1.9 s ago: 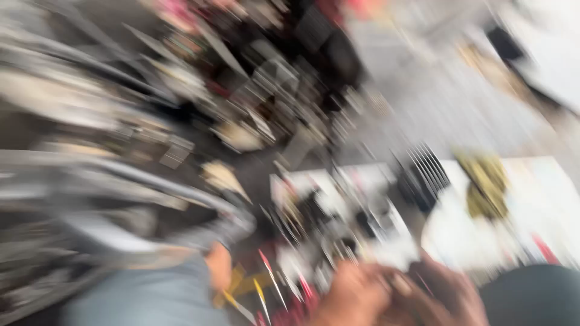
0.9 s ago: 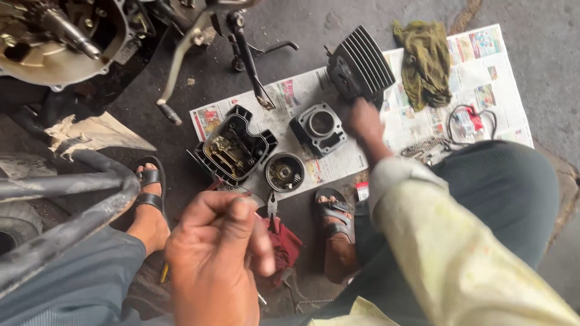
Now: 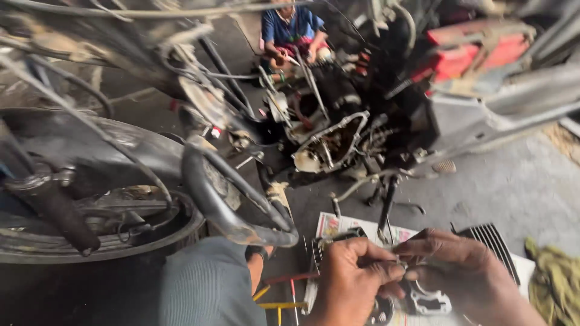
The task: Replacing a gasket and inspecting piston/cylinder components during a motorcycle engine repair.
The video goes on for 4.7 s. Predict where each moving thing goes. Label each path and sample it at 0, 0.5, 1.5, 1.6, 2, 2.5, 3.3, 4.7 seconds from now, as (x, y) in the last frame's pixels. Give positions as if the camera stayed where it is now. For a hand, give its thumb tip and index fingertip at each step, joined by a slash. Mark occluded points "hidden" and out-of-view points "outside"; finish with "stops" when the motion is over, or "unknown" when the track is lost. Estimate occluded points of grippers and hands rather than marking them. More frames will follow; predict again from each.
left hand: (399, 264)/(395, 263) (374, 259)/(365, 268) (278, 157)/(275, 150) (282, 149)/(272, 139) (277, 139)/(258, 118) (269, 137)/(253, 111) (270, 133)/(270, 113) (282, 127)/(278, 127)
right hand: (417, 279)/(406, 258) (377, 276)/(365, 260) (265, 96)/(258, 86) (253, 96)/(246, 88) (255, 89)/(249, 86) (259, 103)/(259, 100) (256, 102)/(249, 94) (386, 220)/(385, 211)

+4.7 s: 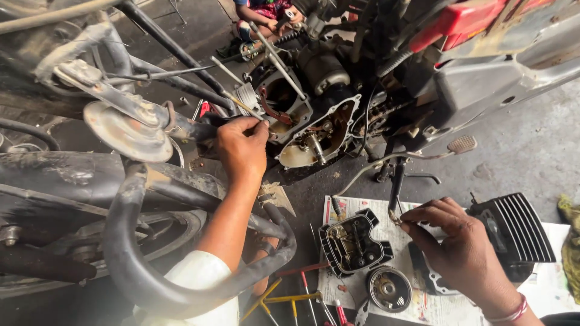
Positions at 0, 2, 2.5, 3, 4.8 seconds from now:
right hand: (407, 229)/(406, 219) outside outside outside outside

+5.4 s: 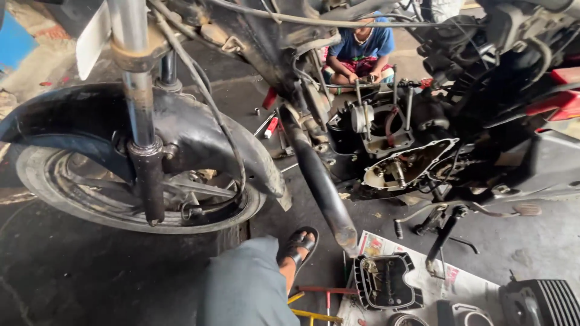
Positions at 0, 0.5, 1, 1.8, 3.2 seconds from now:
red and clear plastic parts packet: outside (458, 291) outside outside (413, 302)
right hand: (557, 318)/(549, 291) (503, 316)/(512, 285) (451, 316)/(440, 288) (455, 316)/(442, 297) outside

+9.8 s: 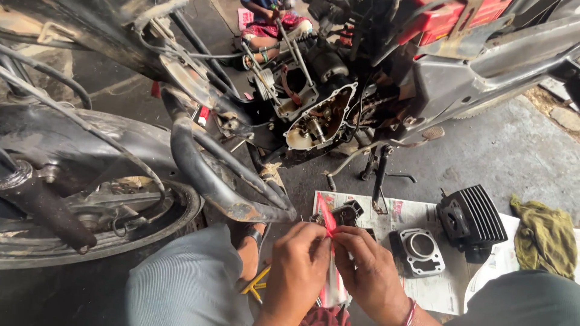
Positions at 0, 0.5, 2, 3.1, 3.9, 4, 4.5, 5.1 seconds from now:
red and clear plastic parts packet: (331, 237) (326, 239) (347, 242) (320, 233) (335, 243) (334, 243) (331, 257) (350, 281)
left hand: (327, 241)/(325, 233) (326, 252)/(320, 245) (316, 245)/(314, 248) (312, 244)/(305, 248) (312, 243)/(307, 246) (315, 244)/(309, 247) (323, 245)/(318, 251) (346, 279)/(346, 266)
right hand: (340, 248)/(338, 234) (332, 260)/(328, 251) (332, 270)/(331, 255) (321, 269)/(317, 246) (321, 267)/(323, 251) (325, 268)/(326, 257) (329, 269)/(334, 249) (350, 287)/(351, 285)

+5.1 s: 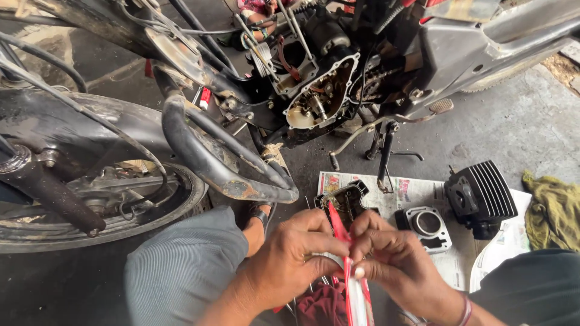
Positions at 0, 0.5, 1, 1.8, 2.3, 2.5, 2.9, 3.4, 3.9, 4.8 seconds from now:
red and clear plastic parts packet: (352, 272) (339, 306) (339, 281) (369, 283) (350, 290) (359, 297) (357, 286) (361, 273) (368, 258) (376, 273)
left hand: (347, 270)/(347, 256) (343, 297)/(331, 296) outside/(352, 321) (350, 305)/(366, 297) (352, 299)/(351, 301) (347, 315)/(348, 311) (342, 321)/(344, 312) (341, 320)/(346, 311) (349, 316)/(345, 306) (324, 295)/(311, 288)
right hand: (351, 277)/(353, 275) (344, 317)/(324, 285) outside (361, 308)/(372, 290) (355, 312)/(348, 290) outside/(364, 322) (379, 325)/(370, 309) outside/(376, 306) outside/(381, 305) outside/(435, 301)

